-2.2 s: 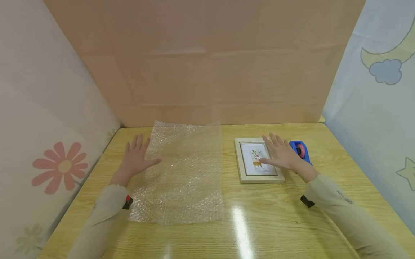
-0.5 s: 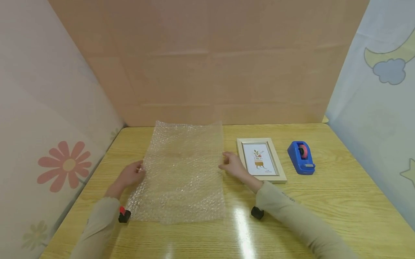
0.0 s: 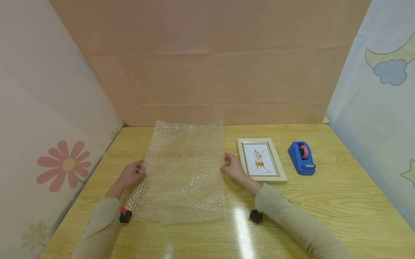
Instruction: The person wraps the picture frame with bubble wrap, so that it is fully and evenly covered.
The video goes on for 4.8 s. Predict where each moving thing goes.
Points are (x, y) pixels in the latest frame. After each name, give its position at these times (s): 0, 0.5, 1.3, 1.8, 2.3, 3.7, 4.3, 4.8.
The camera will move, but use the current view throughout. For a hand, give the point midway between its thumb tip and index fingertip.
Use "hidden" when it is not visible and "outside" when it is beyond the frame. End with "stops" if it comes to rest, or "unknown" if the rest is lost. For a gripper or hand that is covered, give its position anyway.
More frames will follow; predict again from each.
clear bubble wrap sheet: (184, 171) (185, 172) (184, 173) (184, 173) (182, 173) (174, 173) stops
left hand: (145, 169) (146, 167) (140, 176) (138, 182) (135, 180) (122, 176) (122, 172) (158, 161)
right hand: (226, 162) (228, 165) (229, 151) (230, 159) (234, 153) (234, 164) (233, 163) (252, 146)

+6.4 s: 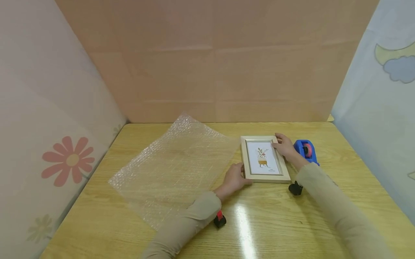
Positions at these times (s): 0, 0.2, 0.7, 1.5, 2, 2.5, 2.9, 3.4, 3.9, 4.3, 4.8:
light wooden picture frame: (264, 158) (265, 158) (267, 159) (262, 148) (233, 148) (209, 150) (193, 154) (179, 158) (176, 159) (173, 160) (173, 162)
left hand: (254, 177) (255, 175) (258, 174) (247, 164) (218, 164) (192, 167) (176, 170) (162, 172) (158, 173) (156, 174) (155, 176)
right hand: (279, 138) (281, 137) (288, 137) (283, 128) (256, 139) (230, 148) (214, 154) (199, 160) (194, 162) stops

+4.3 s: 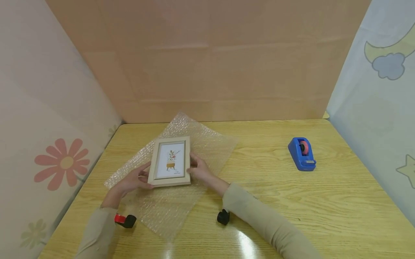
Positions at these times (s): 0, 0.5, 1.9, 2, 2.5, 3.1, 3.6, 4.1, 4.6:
clear bubble wrap sheet: (172, 171) (172, 171) (172, 171) (172, 171) (172, 171) (176, 170) (182, 170) (184, 170) (186, 166)
light wooden picture frame: (171, 160) (171, 162) (172, 161) (172, 161) (170, 161) (174, 162) (181, 161) (184, 162) (186, 163)
left hand: (153, 175) (153, 177) (155, 176) (156, 176) (153, 173) (159, 174) (166, 173) (169, 173) (170, 175)
right hand: (190, 163) (190, 163) (192, 166) (192, 166) (190, 167) (191, 178) (190, 211) (196, 214) (197, 204)

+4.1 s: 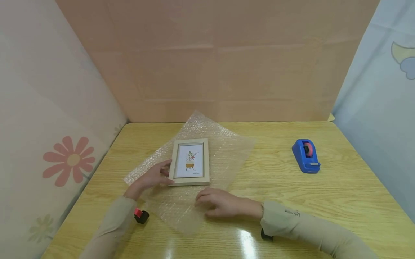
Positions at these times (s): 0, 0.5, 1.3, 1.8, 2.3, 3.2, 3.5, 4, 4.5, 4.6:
clear bubble wrap sheet: (191, 170) (193, 166) (193, 162) (193, 161) (193, 161) (197, 165) stops
light wooden picture frame: (190, 161) (193, 162) (192, 163) (192, 163) (192, 163) (196, 167) stops
left hand: (175, 172) (176, 174) (170, 164) (175, 161) (178, 167) (182, 169) stops
right hand: (202, 213) (204, 203) (204, 170) (206, 165) (208, 166) (215, 166) (218, 165) (223, 132) stops

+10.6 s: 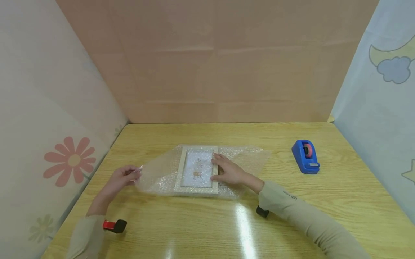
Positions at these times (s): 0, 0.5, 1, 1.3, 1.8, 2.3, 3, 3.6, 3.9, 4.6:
clear bubble wrap sheet: (198, 170) (203, 170) (210, 170) stops
left hand: (141, 174) (166, 165) (200, 175) (203, 177) (206, 181) (206, 181) (204, 178) (188, 163) (190, 164) (195, 168)

